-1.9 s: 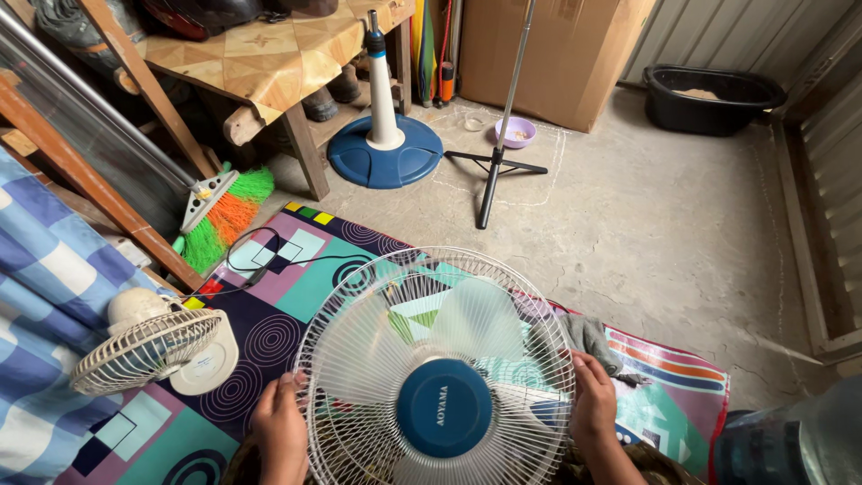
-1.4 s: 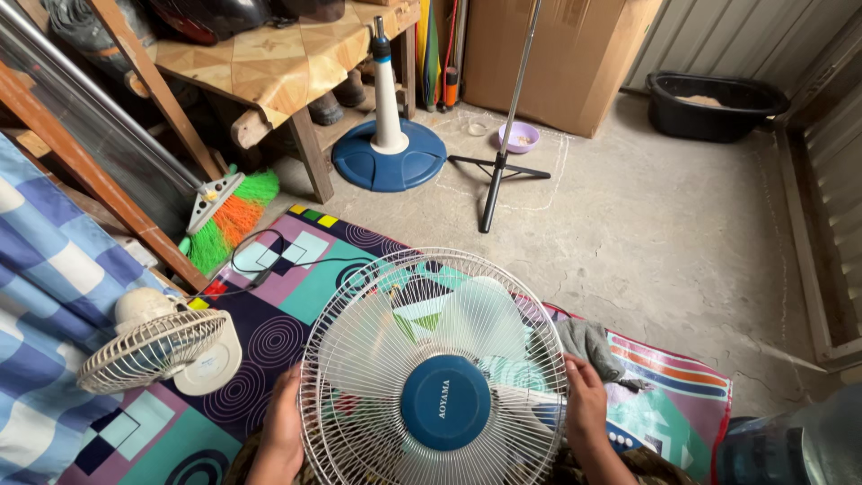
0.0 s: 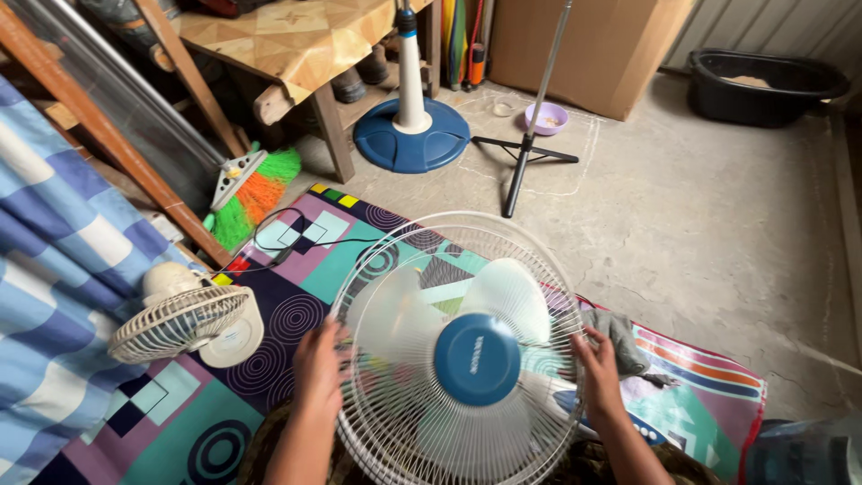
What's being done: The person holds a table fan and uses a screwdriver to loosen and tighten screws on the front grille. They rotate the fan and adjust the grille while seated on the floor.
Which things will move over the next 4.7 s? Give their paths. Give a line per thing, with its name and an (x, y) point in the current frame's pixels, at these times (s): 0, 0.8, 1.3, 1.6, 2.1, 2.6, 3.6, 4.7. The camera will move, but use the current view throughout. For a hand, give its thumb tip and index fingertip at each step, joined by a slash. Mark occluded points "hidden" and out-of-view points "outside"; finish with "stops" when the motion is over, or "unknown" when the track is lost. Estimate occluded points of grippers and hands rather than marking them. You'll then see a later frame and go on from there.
white wire front grille with blue cap: (474, 357) (496, 319) (489, 320) (490, 315) (493, 314) (498, 303) (499, 289) (494, 297)
fan head with translucent blades and rear guard: (455, 348) (481, 325) (478, 325) (478, 325) (478, 325) (481, 320) (483, 308) (480, 316)
left hand: (330, 323)/(339, 326) (368, 274)/(377, 281) (367, 274)/(370, 284) (370, 267)/(374, 283) (363, 285)/(375, 271) (375, 270)/(369, 258) (388, 248)/(376, 241) (387, 263)/(366, 255)
right hand: (580, 341)/(582, 330) (596, 311)/(604, 305) (590, 313)/(600, 305) (590, 311)/(599, 308) (594, 306)/(596, 306) (598, 305)/(598, 307) (595, 309)/(594, 300) (591, 310)/(598, 299)

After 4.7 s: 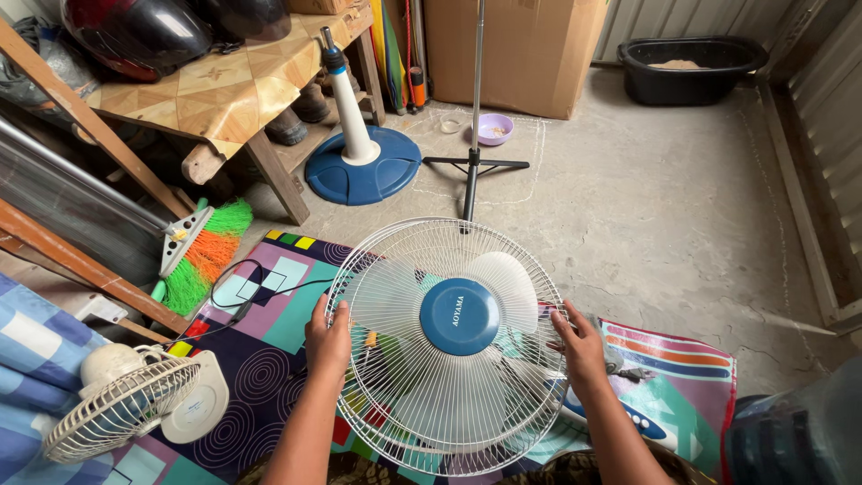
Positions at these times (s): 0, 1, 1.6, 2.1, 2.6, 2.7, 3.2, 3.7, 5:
white wire front grille with blue cap: (458, 319) (456, 324) (454, 329) (458, 325) (454, 325) (454, 326) (450, 327) (449, 334) (451, 337)
left hand: (343, 303)/(323, 297) (339, 307)/(324, 300) (337, 306)/(322, 297) (339, 308)/(321, 302) (341, 311)/(319, 308) (338, 311)/(319, 309) (319, 311)/(323, 310) (313, 321)/(315, 329) (319, 361)/(314, 344)
right hand: (556, 316)/(563, 302) (568, 315)/(561, 298) (571, 319)/(564, 294) (572, 312)/(565, 303) (573, 311)/(566, 308) (572, 312)/(565, 308) (569, 311)/(562, 306) (568, 311)/(562, 307) (565, 300)/(567, 309)

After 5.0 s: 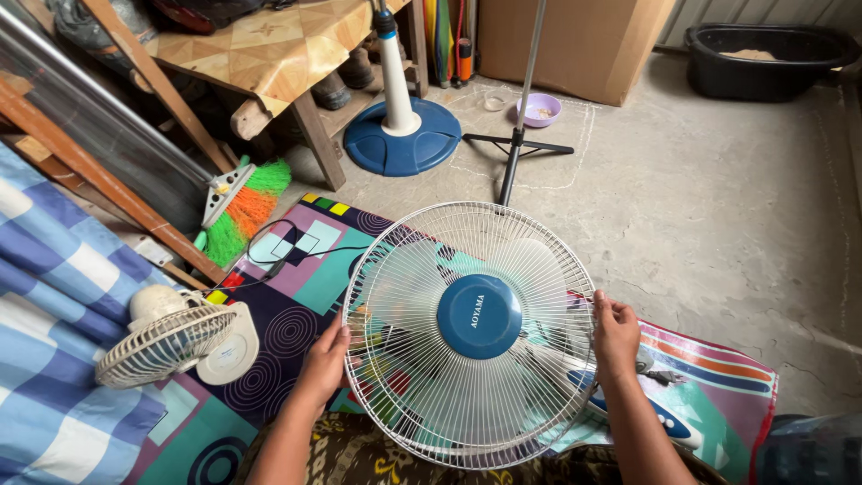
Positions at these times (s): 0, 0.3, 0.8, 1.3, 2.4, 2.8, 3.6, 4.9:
white wire front grille with blue cap: (478, 318) (482, 317) (490, 312) (493, 288) (492, 285) (495, 282) (497, 287) (493, 295)
left hand: (348, 326)/(343, 309) (352, 327)/(354, 334) (380, 382)/(358, 369) (403, 363)/(380, 352) (387, 374)/(367, 345) (367, 329)/(360, 305) (368, 259)/(377, 257) (383, 234)/(392, 240)

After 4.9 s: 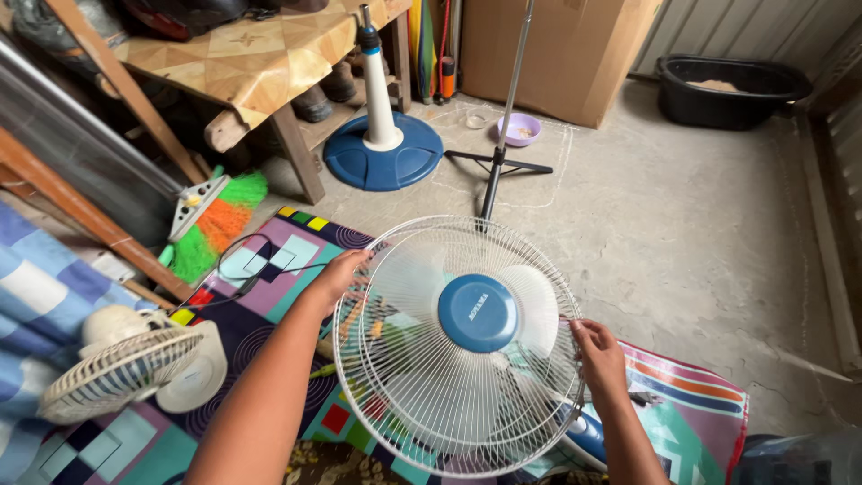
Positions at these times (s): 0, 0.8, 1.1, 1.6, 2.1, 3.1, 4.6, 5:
white wire front grille with blue cap: (475, 317) (473, 327) (468, 330) (465, 331) (459, 334) (456, 338) (449, 344) (447, 343)
left hand: (364, 252)/(373, 258) (411, 226)/(411, 237) (412, 222)/(414, 237) (441, 213)/(425, 235) (451, 216)/(445, 230) (461, 219)/(449, 227) (491, 223)/(474, 229) (495, 221)/(469, 231)
right hand: (575, 324)/(576, 323) (572, 324)/(577, 312) (567, 322)/(572, 304) (566, 321)/(569, 301) (562, 318)/(567, 300) (564, 315)/(566, 298) (572, 308)/(562, 295) (559, 304)/(558, 293)

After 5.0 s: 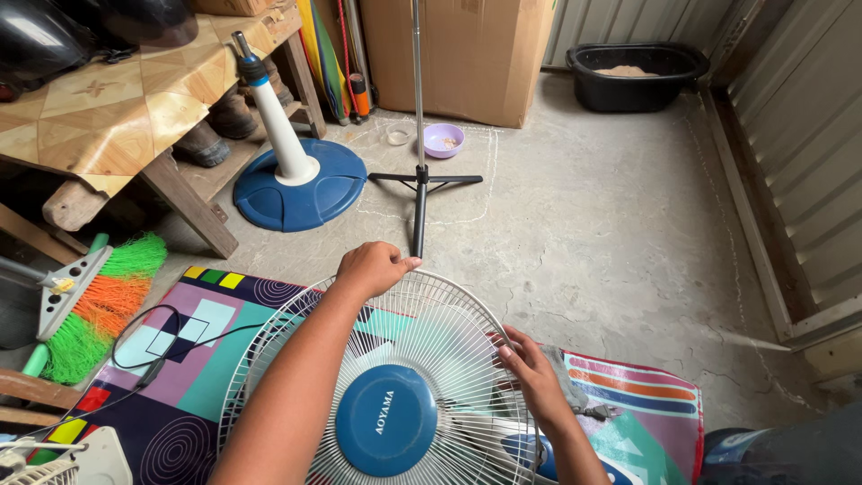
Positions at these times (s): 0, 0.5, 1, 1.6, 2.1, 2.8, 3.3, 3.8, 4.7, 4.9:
white wire front grille with blue cap: (385, 418) (395, 418) (397, 426) (395, 440) (399, 434) (400, 438) (397, 448) (435, 468) (457, 452) (454, 441)
fan head with translucent blades and rear guard: (385, 400) (384, 406) (381, 416) (384, 427) (387, 425) (386, 426) (383, 434) (389, 423) (390, 401) (389, 398)
left hand: (419, 264)/(394, 278) (257, 335)/(271, 344) (235, 383)/(241, 373) (225, 417)/(231, 407) (229, 402)/(234, 397) (229, 407)/(234, 402) (229, 410)/(237, 410) (245, 384)/(250, 390) (243, 377)/(246, 378) (244, 378)/(246, 377)
right hand: (504, 347)/(503, 329) (506, 346)/(503, 328) (503, 356)/(507, 330) (502, 354)/(507, 336) (504, 352)/(510, 336) (505, 355)/(512, 338) (505, 361)/(519, 339) (490, 388)/(504, 352) (547, 349)/(535, 353) (540, 355)/(526, 359)

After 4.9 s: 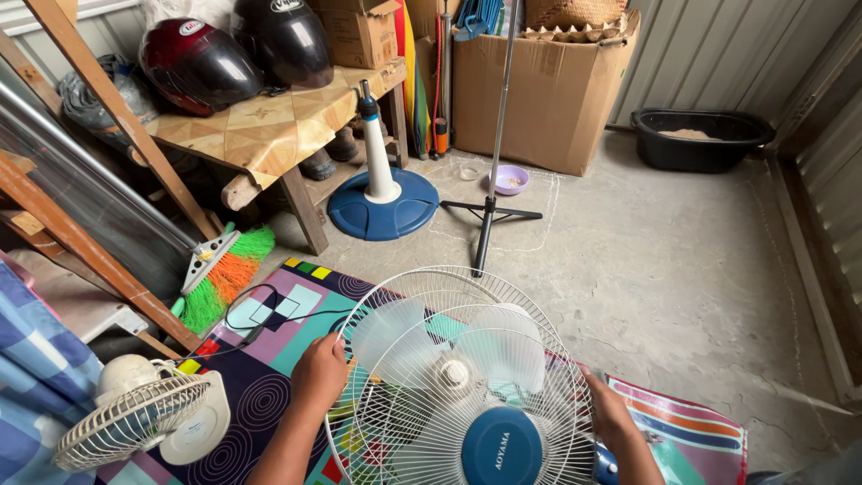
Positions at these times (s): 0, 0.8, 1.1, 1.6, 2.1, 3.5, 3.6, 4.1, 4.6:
white wire front grille with blue cap: (498, 442) (520, 354) (469, 366) (466, 380) (461, 386) (456, 386) (456, 383) (461, 390) (466, 390)
fan head with translucent blades and rear guard: (451, 381) (449, 384) (449, 384) (450, 386) (450, 389) (449, 385) (449, 383) (453, 391) (456, 400)
left hand: (341, 341)/(340, 343) (340, 344)/(340, 345) (341, 346)/(341, 351) (341, 347)/(341, 351) (340, 346)/(339, 352) (334, 352)/(334, 340) (335, 351)/(335, 346) (324, 387)/(318, 374) (344, 448)/(331, 426)
right hand: (587, 373)/(573, 377) (617, 360)/(609, 379) (592, 368)/(580, 382) (584, 372)/(563, 374) (582, 373)/(568, 365) (573, 362)/(567, 364) (575, 361)/(563, 365) (576, 365)/(564, 368) (580, 359)/(570, 362)

